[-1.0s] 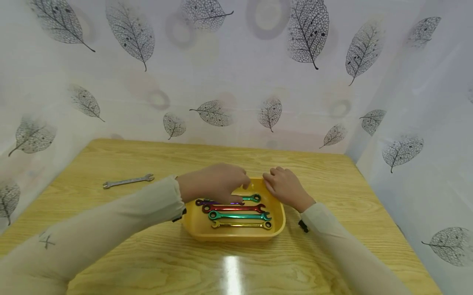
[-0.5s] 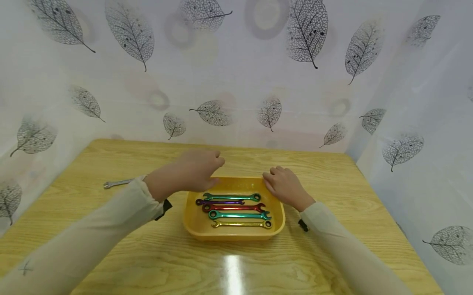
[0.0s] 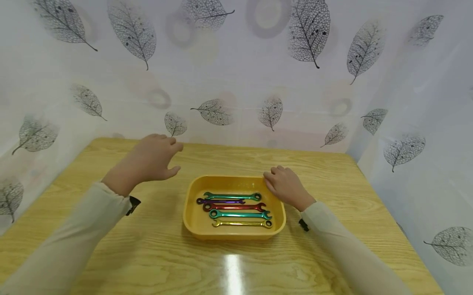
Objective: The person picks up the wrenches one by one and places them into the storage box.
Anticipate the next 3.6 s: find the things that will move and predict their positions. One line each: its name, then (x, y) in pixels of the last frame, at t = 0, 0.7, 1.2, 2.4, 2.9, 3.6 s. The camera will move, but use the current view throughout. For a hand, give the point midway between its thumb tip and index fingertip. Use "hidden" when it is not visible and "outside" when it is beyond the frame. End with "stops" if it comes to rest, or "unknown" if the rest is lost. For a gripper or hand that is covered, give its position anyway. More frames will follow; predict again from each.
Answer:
left hand: (178, 160) (128, 161) (124, 173) (131, 182) stops

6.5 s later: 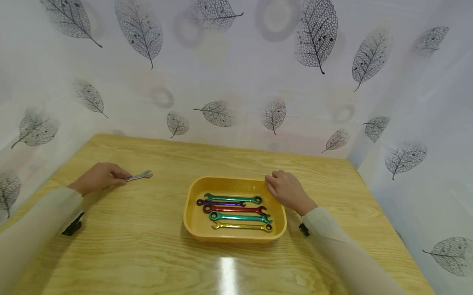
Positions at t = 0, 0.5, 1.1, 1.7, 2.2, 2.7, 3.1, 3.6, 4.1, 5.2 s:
silver open-end wrench: (131, 179) (131, 179) (131, 179) (131, 178) (132, 175) (143, 167) (155, 166) (174, 167) (201, 176) (251, 202)
left hand: (127, 180) (128, 182) (127, 182) (127, 181) (128, 177) (137, 170) (149, 170) (166, 171) (195, 179) (244, 202)

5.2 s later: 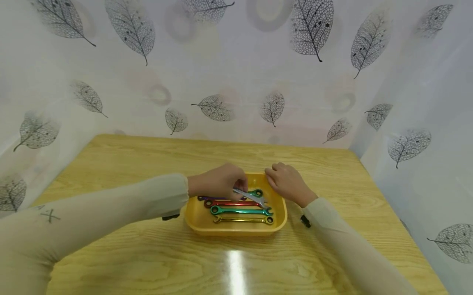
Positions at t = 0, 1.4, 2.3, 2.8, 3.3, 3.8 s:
silver open-end wrench: (249, 196) (258, 215) (250, 220) (247, 225) (248, 226) hidden
left hand: (242, 196) (253, 213) (248, 222) stops

